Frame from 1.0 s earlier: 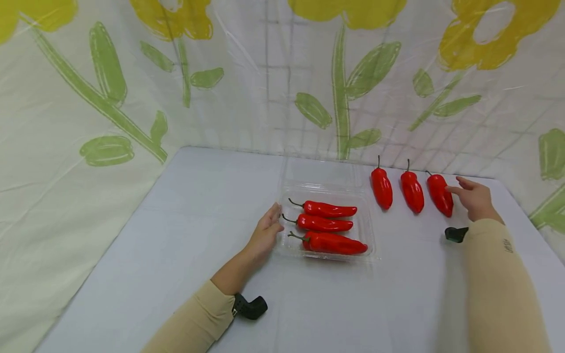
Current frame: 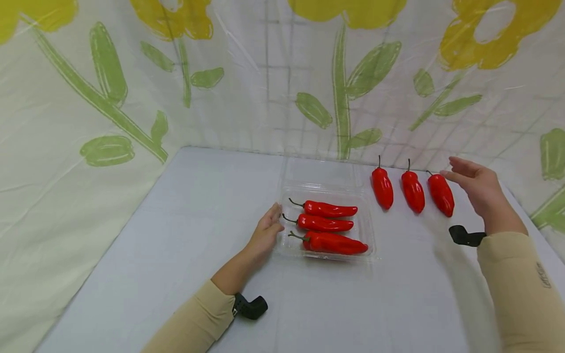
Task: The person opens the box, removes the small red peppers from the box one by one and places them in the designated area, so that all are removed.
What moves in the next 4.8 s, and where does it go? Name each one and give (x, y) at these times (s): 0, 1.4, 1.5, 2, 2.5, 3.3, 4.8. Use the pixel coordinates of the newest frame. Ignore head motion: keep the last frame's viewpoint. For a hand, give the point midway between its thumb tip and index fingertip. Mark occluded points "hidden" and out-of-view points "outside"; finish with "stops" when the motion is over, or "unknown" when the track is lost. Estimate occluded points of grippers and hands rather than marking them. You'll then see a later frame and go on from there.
red pepper: (337, 244) (337, 244) (337, 244) (337, 244) (332, 244) (334, 243) (377, 207)

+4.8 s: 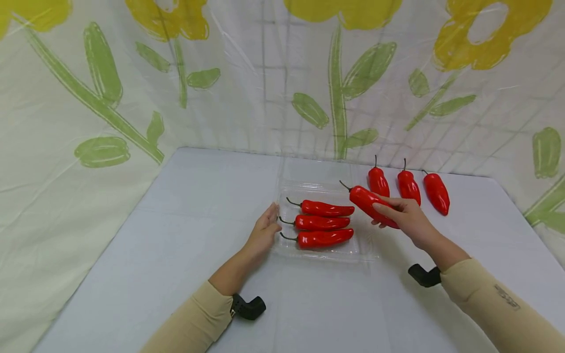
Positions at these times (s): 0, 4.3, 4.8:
red pepper: (373, 206) hidden (462, 193)

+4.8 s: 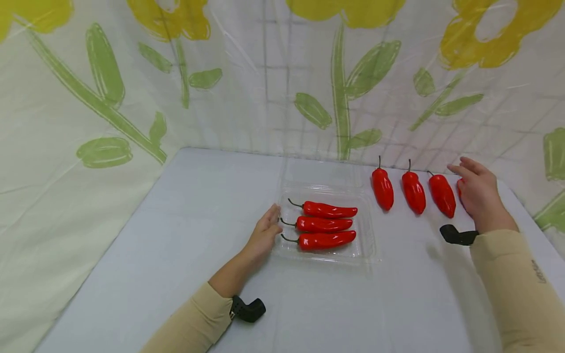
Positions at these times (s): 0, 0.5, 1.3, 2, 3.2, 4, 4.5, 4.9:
red pepper: (325, 240) (325, 240) (325, 240) (324, 243) (321, 245) (333, 220) (368, 217) (387, 222)
right hand: (455, 158) (394, 165) (312, 216) (302, 233) (310, 250) (322, 217) (356, 204) (379, 206)

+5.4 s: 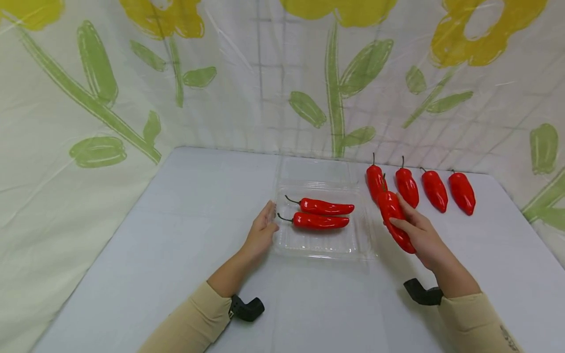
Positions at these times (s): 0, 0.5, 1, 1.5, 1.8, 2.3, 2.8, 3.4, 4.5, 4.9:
red pepper: (395, 222) (392, 226) (388, 235) (386, 239) (387, 239) (383, 235) stops
right hand: (391, 205) (392, 214) (385, 224) (386, 228) (386, 227) (387, 220) (386, 203) (347, 194) (301, 211) (301, 216)

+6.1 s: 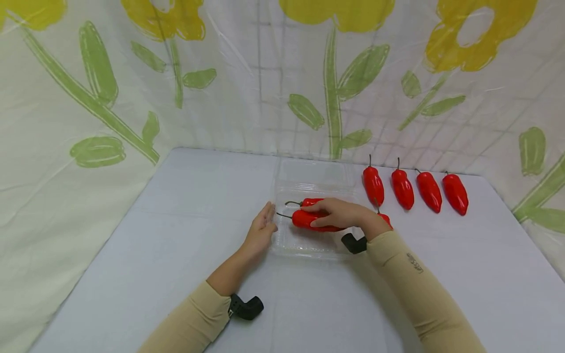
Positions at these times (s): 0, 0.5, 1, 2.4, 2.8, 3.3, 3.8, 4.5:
red pepper: (318, 222) (329, 210) (356, 205) (423, 221) (433, 227) (425, 235) (422, 240) (424, 242)
right hand: (303, 219) (320, 205) (349, 198) (418, 207) (428, 213) (421, 226) stops

